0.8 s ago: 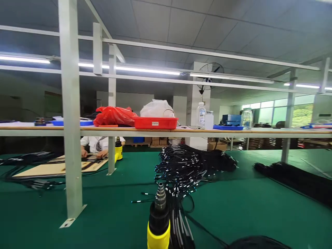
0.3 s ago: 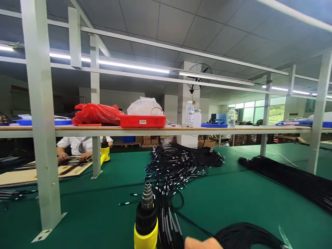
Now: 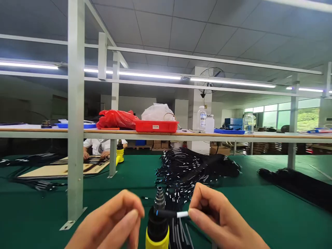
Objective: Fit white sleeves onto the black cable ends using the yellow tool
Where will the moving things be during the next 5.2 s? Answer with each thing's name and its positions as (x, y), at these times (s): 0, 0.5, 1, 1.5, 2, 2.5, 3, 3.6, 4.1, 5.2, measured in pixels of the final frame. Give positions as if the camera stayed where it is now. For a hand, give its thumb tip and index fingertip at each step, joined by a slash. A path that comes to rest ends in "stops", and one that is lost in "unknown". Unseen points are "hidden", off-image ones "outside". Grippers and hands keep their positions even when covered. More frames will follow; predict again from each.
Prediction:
black cable with white sleeve: (181, 214) (163, 195) (160, 187) stops
right hand: (185, 210)/(197, 218) (170, 192)/(175, 198) (167, 186)/(170, 192) (167, 183)/(170, 188) (167, 184)/(169, 190) (168, 184)/(169, 190) (168, 183)/(168, 193) (169, 185)/(168, 191) (167, 182)/(168, 191) (169, 185)/(167, 191)

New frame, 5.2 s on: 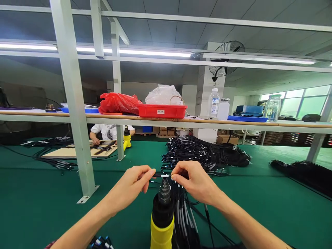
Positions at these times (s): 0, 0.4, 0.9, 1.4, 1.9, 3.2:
left hand: (158, 169)/(153, 184) (160, 173)/(153, 183) (158, 170)/(152, 184) (156, 166)/(144, 187) (158, 167)/(150, 184) (156, 168)/(151, 185)

